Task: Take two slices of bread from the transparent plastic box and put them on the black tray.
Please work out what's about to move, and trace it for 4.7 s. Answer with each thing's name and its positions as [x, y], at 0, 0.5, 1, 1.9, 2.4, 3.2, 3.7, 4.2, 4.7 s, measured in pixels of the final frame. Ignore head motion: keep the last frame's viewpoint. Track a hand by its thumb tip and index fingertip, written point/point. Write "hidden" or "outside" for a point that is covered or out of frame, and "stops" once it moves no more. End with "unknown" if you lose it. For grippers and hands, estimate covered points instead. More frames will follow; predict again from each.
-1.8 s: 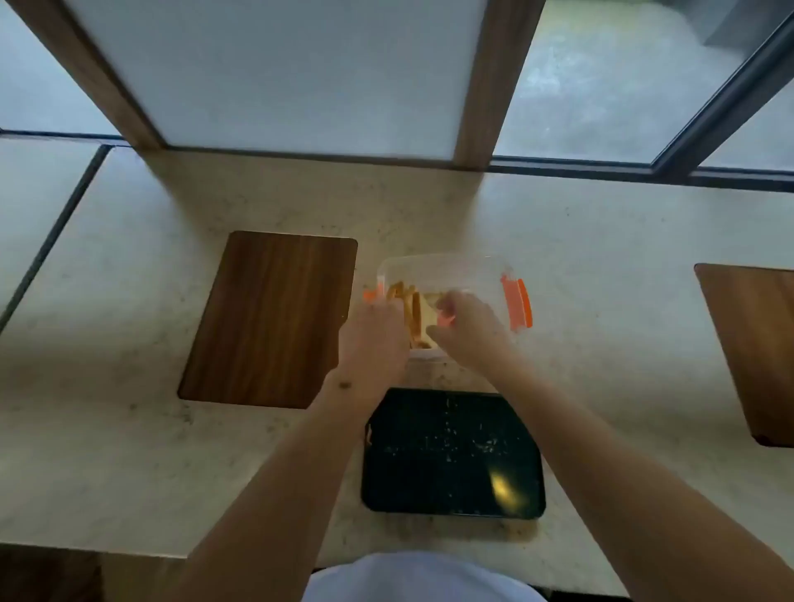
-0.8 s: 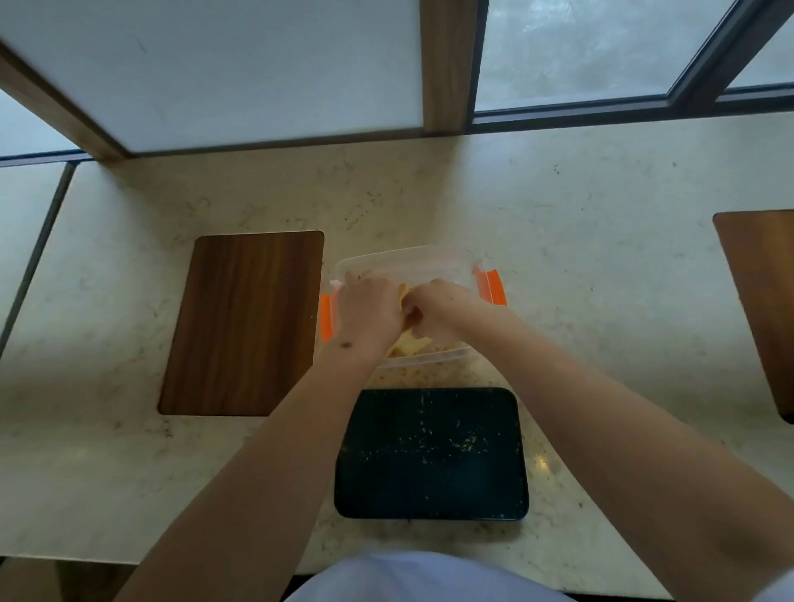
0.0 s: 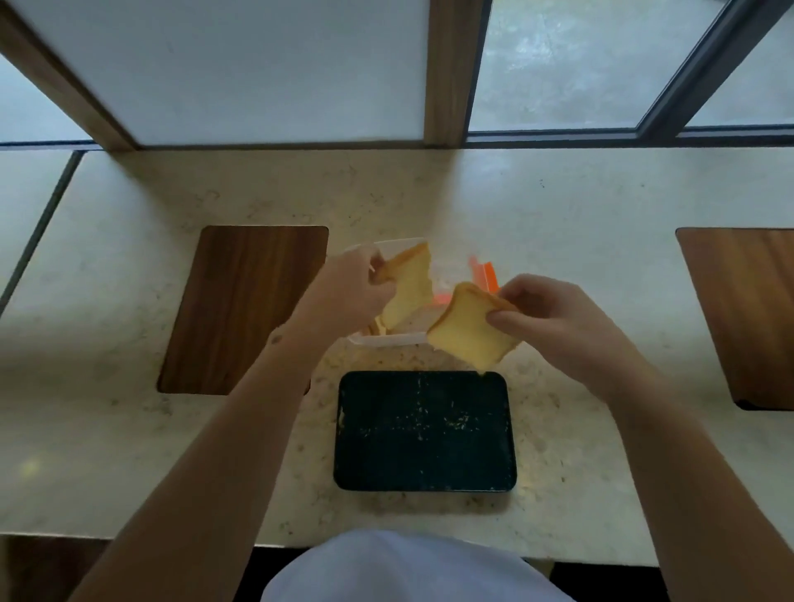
slice of bread: [471, 326] [407, 405] [379, 406] [368, 404] stops
slice of bread: [404, 284] [307, 420] [299, 421] [309, 425] [382, 450] [372, 460] stops
left hand: [390, 282]/[389, 276] [294, 431]/[285, 421] [287, 429]/[279, 421] [296, 432]/[289, 421] [353, 449]/[355, 455] [341, 455]/[338, 451] [344, 439]/[341, 429] [377, 455]/[377, 446] [374, 459]/[374, 451]
right hand: [488, 317]/[487, 314] [421, 399]/[425, 394] [388, 424]/[423, 402] [373, 410]/[401, 398] [408, 448]/[413, 438] [396, 466]/[402, 448] [402, 444]/[410, 429] [394, 408]/[406, 394] [401, 402]/[402, 389]

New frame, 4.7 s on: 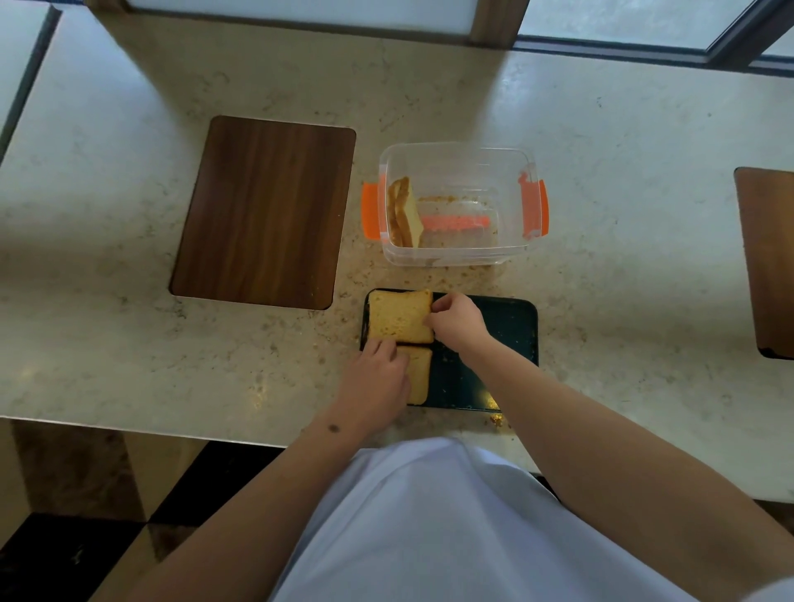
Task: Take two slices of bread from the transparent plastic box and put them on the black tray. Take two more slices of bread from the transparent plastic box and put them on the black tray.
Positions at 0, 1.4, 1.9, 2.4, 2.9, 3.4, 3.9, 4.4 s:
slice of bread: [409, 212] [409, 212] [423, 211] [450, 205] [541, 219] [528, 333] [499, 337] [496, 336]
slice of bread: [397, 213] [397, 213] [410, 224] [440, 216] [476, 218] [442, 335] [417, 349] [434, 361]
left hand: [402, 372]/[401, 366] [394, 183]/[399, 167] [395, 184]/[389, 190] [425, 197]/[432, 176] [479, 216]/[474, 177] [432, 341]/[421, 317] [406, 355]/[391, 331] [424, 369]/[415, 342]
right hand: [430, 321]/[433, 309] [421, 212]/[426, 198] [418, 208]/[429, 198] [455, 193]/[456, 205] [561, 223]/[555, 218] [546, 340]/[539, 336] [504, 349]/[526, 339] [501, 361]/[512, 327]

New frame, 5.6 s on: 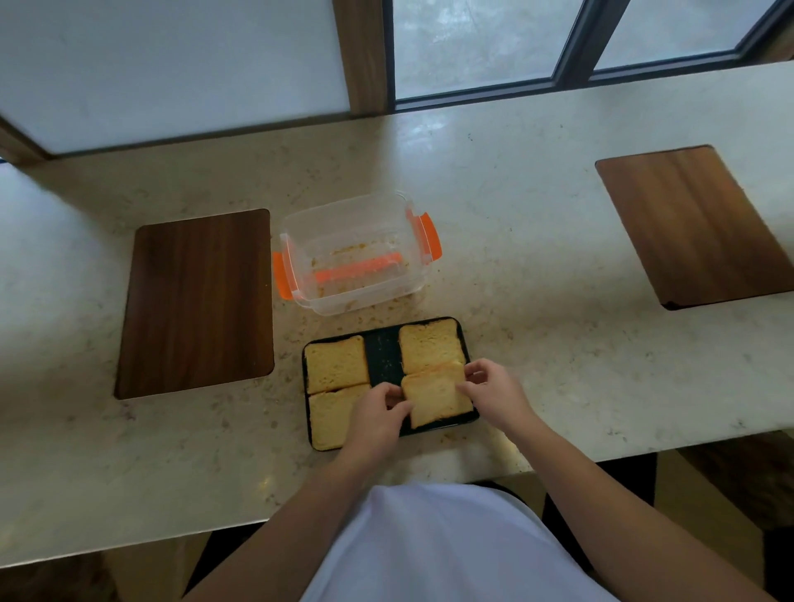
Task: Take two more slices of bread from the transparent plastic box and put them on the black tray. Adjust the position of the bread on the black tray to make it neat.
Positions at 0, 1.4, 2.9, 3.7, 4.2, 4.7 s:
slice of bread: [336, 365] [336, 365] [337, 363] [358, 359] stops
slice of bread: [337, 417] [337, 417] [337, 417] [337, 417] [345, 415] [360, 413]
left hand: [410, 399]/[408, 389] [415, 374]/[397, 350] [325, 383]/[317, 378] [339, 378]/[322, 368] [328, 405]/[325, 410] [344, 400]/[336, 399]
right hand: [457, 380]/[460, 370] [453, 364]/[460, 338] [361, 376]/[372, 356] [380, 376]/[392, 357] [366, 404]/[383, 380] [382, 401]/[402, 374]

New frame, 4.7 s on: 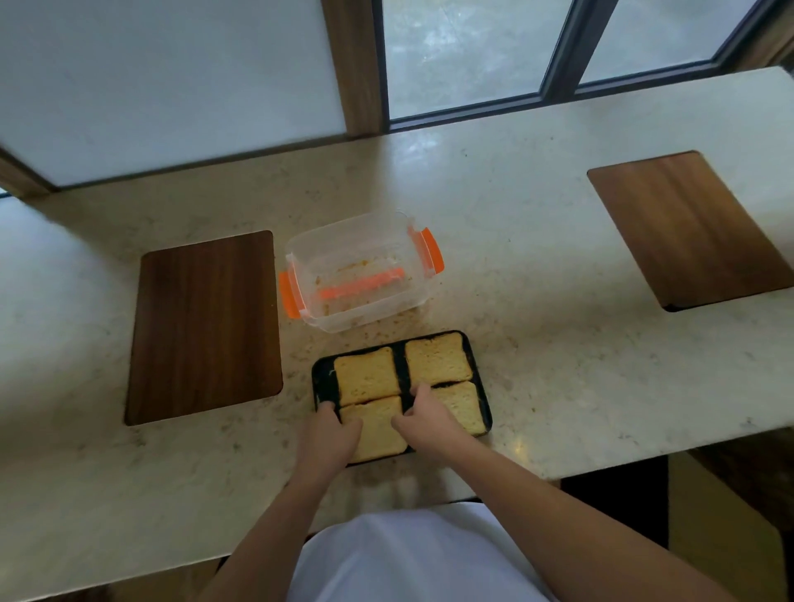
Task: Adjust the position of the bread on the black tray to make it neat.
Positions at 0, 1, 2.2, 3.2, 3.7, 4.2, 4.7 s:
slice of bread: [366, 375] [359, 374] [346, 378] [355, 376] stops
left hand: [354, 417]/[347, 416] [355, 395]/[339, 384] [343, 397]/[332, 391] [379, 379]/[369, 363] [428, 369]/[410, 353] [419, 370]/[406, 358] [416, 365]/[392, 354]
right hand: [393, 416]/[411, 389] [378, 395]/[390, 381] [363, 397]/[374, 386] [431, 362]/[442, 345] [449, 367]/[460, 349] [442, 365]/[452, 350] [444, 363]/[452, 351]

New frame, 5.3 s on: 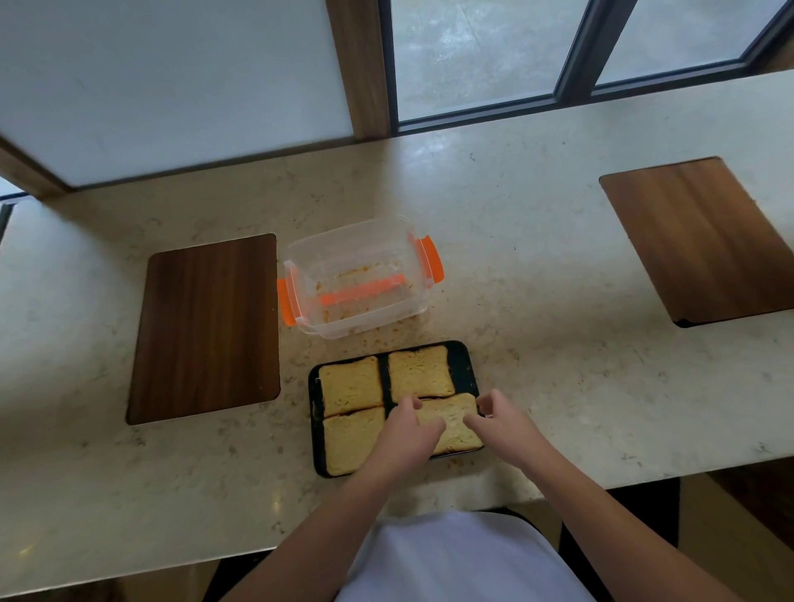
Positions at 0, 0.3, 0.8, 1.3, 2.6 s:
slice of bread: [449, 423] [445, 424] [436, 425] [431, 426] [442, 427]
left hand: [438, 418]/[423, 402] [436, 423]/[419, 409] [420, 421]/[411, 413] [409, 419]/[403, 414] [430, 390]/[424, 385]
right hand: [466, 414]/[474, 402] [464, 419]/[473, 403] [454, 421]/[461, 405] [452, 415]/[457, 404] [453, 394]/[459, 377]

